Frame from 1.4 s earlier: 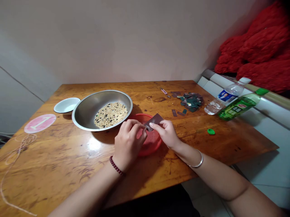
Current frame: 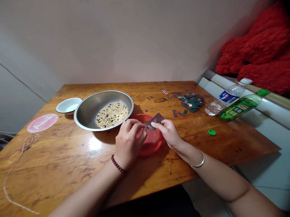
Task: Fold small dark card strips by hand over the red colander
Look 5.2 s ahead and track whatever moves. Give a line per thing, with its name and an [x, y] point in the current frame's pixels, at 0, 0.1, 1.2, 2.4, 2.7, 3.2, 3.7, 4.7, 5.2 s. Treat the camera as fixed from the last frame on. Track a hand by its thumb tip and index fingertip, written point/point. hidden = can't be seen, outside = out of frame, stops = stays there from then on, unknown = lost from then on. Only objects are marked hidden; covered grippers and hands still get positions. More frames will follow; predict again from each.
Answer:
left hand: [144, 129]/[145, 128] [144, 129]/[145, 128] [145, 129]/[145, 130] [146, 131]/[145, 130] [146, 131]/[146, 131] [144, 128]/[143, 128] [142, 126]/[142, 127] [148, 133]/[143, 136] [147, 134]/[143, 134]

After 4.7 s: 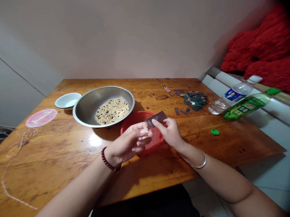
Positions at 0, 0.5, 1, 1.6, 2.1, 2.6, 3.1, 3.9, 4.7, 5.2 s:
small cream bead: [148, 130] [149, 131] [152, 136] [153, 140] [153, 142] [154, 142] [156, 142] [149, 123] [148, 122] hidden
left hand: [150, 131]/[145, 134] [149, 132]/[145, 132] [153, 138]/[147, 134] [154, 142]/[149, 136] [155, 144]/[148, 138] [157, 147]/[149, 136] [158, 146]/[150, 137] [148, 125]/[150, 124] [150, 123]/[149, 120] [151, 123]/[150, 121]

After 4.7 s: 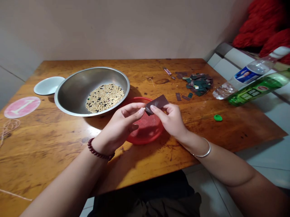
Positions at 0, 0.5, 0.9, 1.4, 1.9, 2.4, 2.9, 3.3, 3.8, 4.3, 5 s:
dark brown rectangular card strip: [157, 105] [156, 106] [154, 106] [153, 106] [152, 107] [149, 110] stops
red plastic colander: [142, 121] [142, 121] [142, 121] [139, 122] [137, 125] [136, 128] stops
left hand: [146, 111]/[145, 107] [147, 110]/[147, 108] [141, 113]/[141, 112] [136, 127]/[133, 131] [135, 133]/[132, 138] [138, 130]/[137, 134] [141, 114]/[143, 114] [142, 115]/[142, 116] [139, 114]/[140, 115] stops
right hand: [151, 107]/[149, 110] [150, 108]/[148, 111] [149, 108]/[148, 112] [149, 108]/[148, 112] [148, 110]/[148, 113] [145, 112]/[144, 114] [145, 112]/[143, 116] [145, 112]/[143, 115] [145, 111]/[142, 115] stops

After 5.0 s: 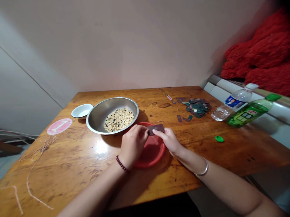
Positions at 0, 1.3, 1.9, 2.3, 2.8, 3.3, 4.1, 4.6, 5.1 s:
right hand: [152, 130]/[150, 132] [152, 130]/[150, 133] [154, 129]/[152, 133] [155, 129]/[153, 133] [155, 128]/[156, 135] [155, 128]/[154, 133] stops

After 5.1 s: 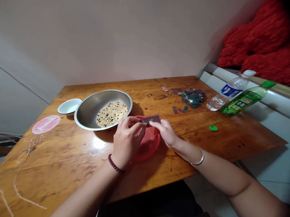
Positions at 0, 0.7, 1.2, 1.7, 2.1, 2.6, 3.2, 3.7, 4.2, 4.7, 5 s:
left hand: [145, 127]/[145, 126] [144, 127]/[143, 128] [144, 128]/[143, 129] [143, 127]/[141, 129] [143, 127]/[141, 129] [141, 127]/[139, 128] [144, 128]/[143, 129] [143, 128]/[142, 129] [138, 124]/[137, 124] [141, 126]/[140, 127] [141, 127]/[140, 127]
right hand: [149, 121]/[147, 126] [149, 123]/[149, 129] [148, 123]/[147, 130] [147, 124]/[145, 129] [147, 125]/[144, 129] [147, 124]/[145, 127] [146, 125]/[147, 132] [146, 125]/[146, 131] [151, 120]/[150, 127] [148, 123]/[145, 129] [147, 124]/[145, 129]

